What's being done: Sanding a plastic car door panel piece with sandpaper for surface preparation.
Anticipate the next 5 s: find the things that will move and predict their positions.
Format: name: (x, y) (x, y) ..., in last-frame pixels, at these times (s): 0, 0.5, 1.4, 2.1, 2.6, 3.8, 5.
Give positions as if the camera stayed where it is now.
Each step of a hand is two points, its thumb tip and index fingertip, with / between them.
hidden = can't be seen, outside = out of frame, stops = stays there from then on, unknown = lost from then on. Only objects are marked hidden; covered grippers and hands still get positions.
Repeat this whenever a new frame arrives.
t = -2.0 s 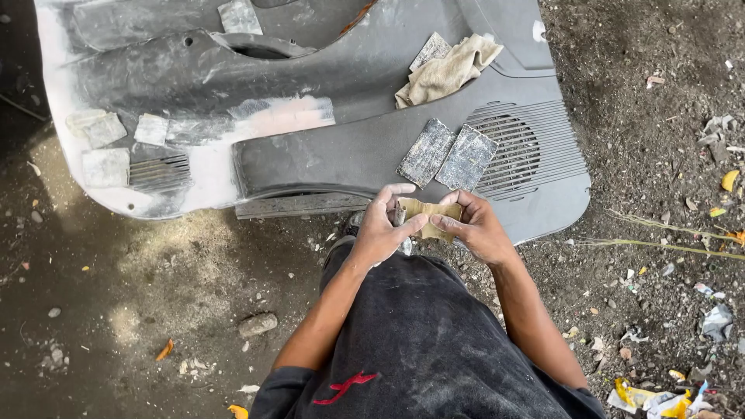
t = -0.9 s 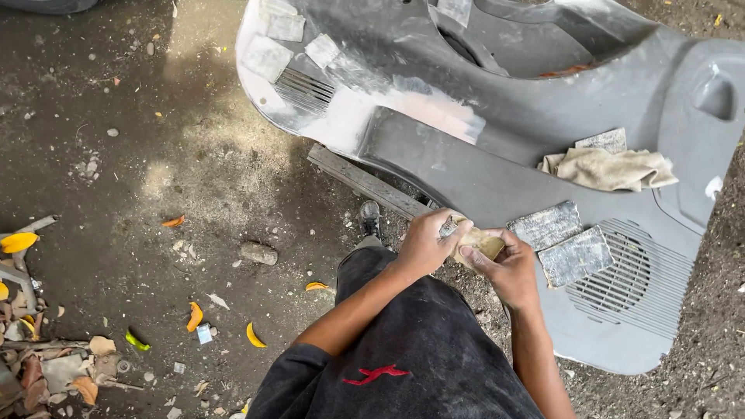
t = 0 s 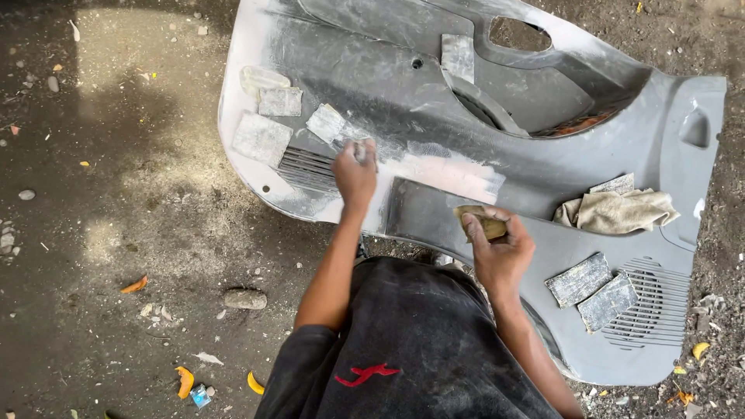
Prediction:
folded dark sandpaper with tan backing: (482, 222) (479, 227) (457, 249) (469, 262) (489, 263) (455, 257) (462, 257)
small black and tan sanding block: (361, 151) (336, 153) (377, 177) stops
left hand: (372, 141)/(370, 154) (337, 149)/(321, 135) (468, 253)/(462, 227) (469, 234)/(462, 240) (434, 214)/(429, 221) (456, 266)/(449, 235) (458, 266)/(451, 238)
right hand: (465, 220)/(476, 210) (485, 232)/(487, 227) (476, 265)/(471, 229) (470, 253)/(472, 247) (475, 267)/(477, 261) (461, 283)/(462, 234) (464, 275)/(457, 248)

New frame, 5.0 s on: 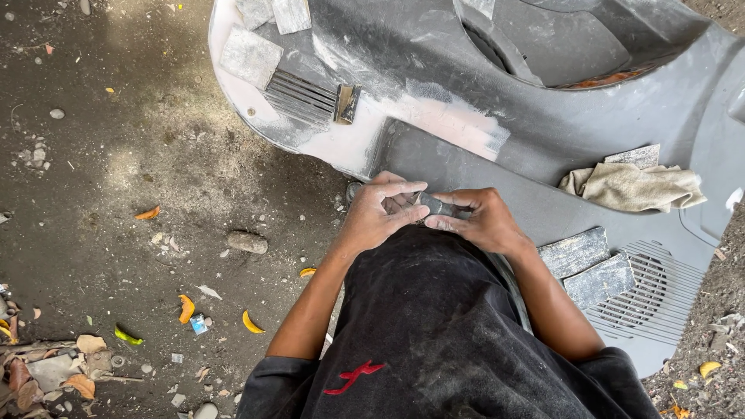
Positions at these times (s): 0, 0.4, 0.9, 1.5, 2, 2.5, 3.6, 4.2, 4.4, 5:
folded dark sandpaper with tan backing: (433, 206) (432, 197) (436, 196) (434, 198) (449, 207) (519, 132) (449, 127) (477, 136) (460, 112) (457, 123)
left hand: (425, 212)/(424, 185) (425, 182)/(420, 180) (434, 189)/(432, 188) (431, 192)/(428, 195) (439, 213)/(436, 204) (364, 95)/(344, 79) (377, 106)/(351, 90) stops
right hand: (433, 225)/(432, 199) (440, 193)/(430, 192) (440, 201)/(434, 197) (447, 201)/(444, 195) (442, 212)/(442, 198) (513, 135)/(518, 123) (456, 131)/(453, 127) (476, 138)/(476, 131) (459, 114)/(461, 108) (461, 128)/(472, 124)

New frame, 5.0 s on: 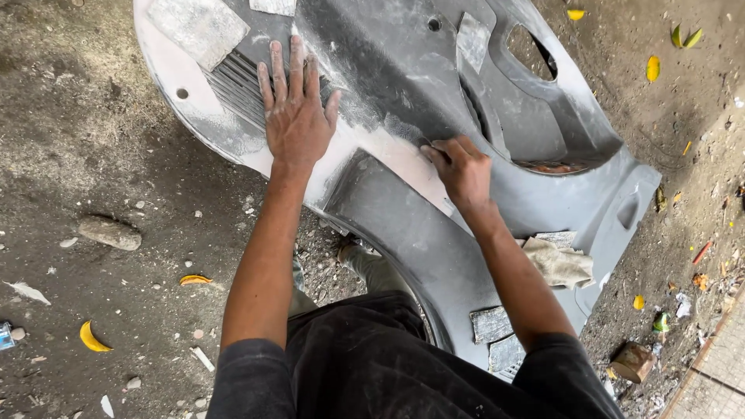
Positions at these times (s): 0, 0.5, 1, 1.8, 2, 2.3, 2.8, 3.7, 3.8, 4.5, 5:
folded dark sandpaper with tan backing: (431, 150) (486, 208) (455, 172) (439, 160) (487, 204) (470, 187) (475, 196) (461, 168) (476, 197) (477, 195) (435, 165)
left hand: (338, 89)/(309, 54) (364, 104)/(338, 66) (373, 101)/(348, 65) (365, 103)/(342, 68) (363, 101)/(337, 68) (363, 102)/(338, 65) (359, 101)/(332, 67) (354, 97)/(327, 63) stops
right hand: (435, 158)/(447, 157) (475, 202)/(484, 204) (463, 173)/(468, 175) (454, 168)/(460, 164) (481, 205)/(500, 208) (468, 189)/(484, 192) (468, 197)/(488, 204) (457, 177)/(458, 167) (469, 195)/(477, 190) (466, 189)/(486, 194) (439, 165)/(449, 168)

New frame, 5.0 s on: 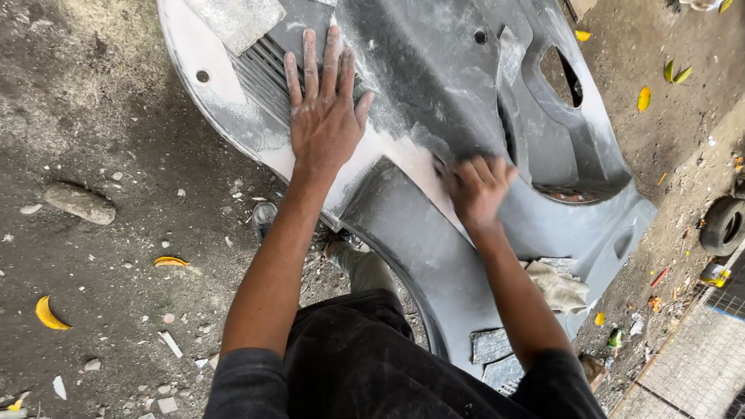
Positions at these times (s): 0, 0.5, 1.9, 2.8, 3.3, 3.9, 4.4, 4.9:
folded dark sandpaper with tan backing: (443, 169) (456, 156) (514, 209) (458, 211) (492, 94) (512, 145) (509, 154) (506, 163)
left hand: (369, 90)/(344, 46) (368, 95)/(343, 51) (418, 104)/(408, 57) (469, 199)/(466, 207) (492, 108)/(507, 94) (512, 163)/(512, 154) (534, 190)/(531, 192) (502, 165)/(502, 159)
right hand: (447, 170)/(458, 173) (460, 163)/(471, 160) (524, 207)/(525, 217) (451, 222)/(458, 213) (596, 199)/(624, 209) (604, 205)/(643, 226) (602, 203)/(616, 246) (600, 205)/(613, 248)

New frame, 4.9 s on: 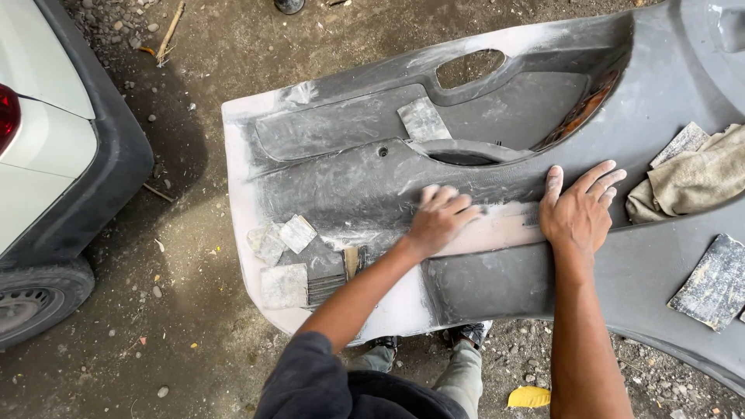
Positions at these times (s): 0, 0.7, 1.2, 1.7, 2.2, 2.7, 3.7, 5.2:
folded dark sandpaper with tan backing: (478, 211) (466, 204) (457, 199) hidden hidden hidden (516, 196) (493, 203)
left hand: (478, 216)/(475, 211) (508, 199)/(510, 198) (471, 205)/(462, 200) (531, 193)/(522, 192) (518, 199)/(507, 193) (487, 205)/(479, 198) (511, 199)/(495, 196) (496, 210)/(482, 200)
right hand: (554, 168)/(614, 163) (548, 168)/(604, 162) (547, 161)/(612, 159) (562, 166)/(628, 167) (577, 163)/(634, 164) (565, 172)/(614, 170) (564, 168)/(612, 157) (561, 193)/(566, 193)

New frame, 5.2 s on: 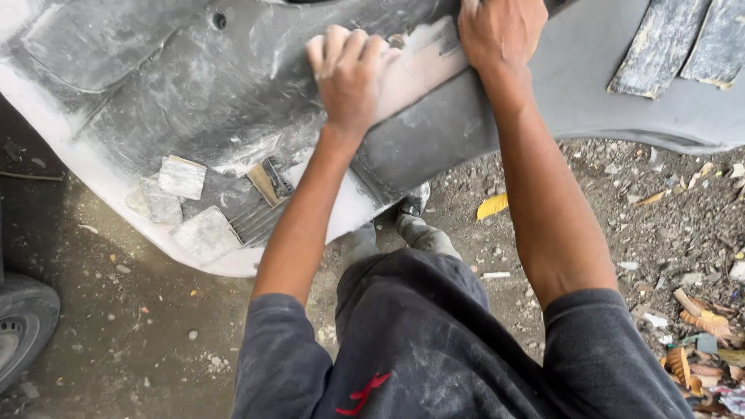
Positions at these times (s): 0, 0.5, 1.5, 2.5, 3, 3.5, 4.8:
folded dark sandpaper with tan backing: (395, 43) (379, 49) hidden (342, 67) (406, 37) hidden hidden
left hand: (402, 51)/(380, 45) (384, 63)/(366, 60) (408, 42)/(393, 33) (364, 65)/(344, 61) (410, 40)/(396, 41) (408, 30)/(405, 31) outside
right hand: outside outside outside outside outside outside (404, 43)/(421, 20)

